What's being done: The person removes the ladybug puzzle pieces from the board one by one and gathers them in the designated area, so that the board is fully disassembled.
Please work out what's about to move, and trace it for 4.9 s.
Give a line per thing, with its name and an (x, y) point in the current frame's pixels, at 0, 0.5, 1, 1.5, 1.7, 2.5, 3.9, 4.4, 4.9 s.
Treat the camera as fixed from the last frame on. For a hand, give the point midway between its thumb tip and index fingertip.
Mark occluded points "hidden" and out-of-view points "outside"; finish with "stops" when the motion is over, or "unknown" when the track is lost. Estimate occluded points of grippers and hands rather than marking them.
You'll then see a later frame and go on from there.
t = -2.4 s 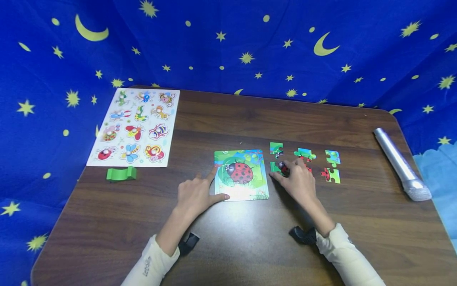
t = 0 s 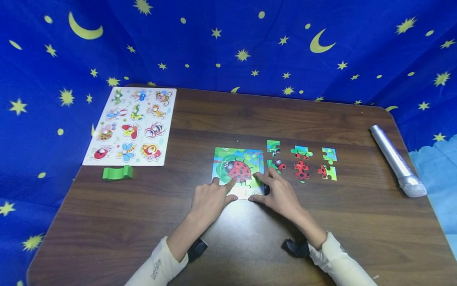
green and white corner puzzle piece: (253, 189) (257, 187) (290, 192) (322, 196) (329, 196) stops
left hand: (236, 189) (236, 189) (236, 188) (235, 189) (235, 189) (235, 189) (222, 187) stops
right hand: (250, 187) (254, 188) (287, 192) (318, 196) (324, 195) (311, 189) (231, 189) (233, 189) (234, 191)

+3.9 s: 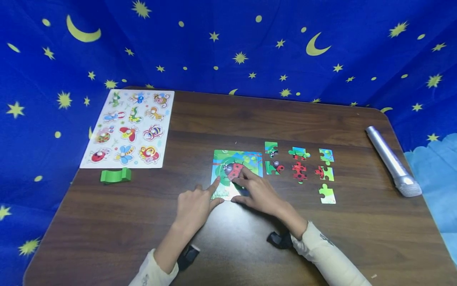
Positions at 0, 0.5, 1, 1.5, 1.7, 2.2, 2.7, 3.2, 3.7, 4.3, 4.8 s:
green edge puzzle piece with ladybug legs: (236, 191) (236, 191) (240, 191) (260, 192) (273, 193) (294, 194) (299, 194) stops
right hand: (230, 190) (232, 190) (233, 192) (253, 192) (266, 193) (287, 194) (292, 193) (282, 192) (234, 189) (221, 186) (222, 187)

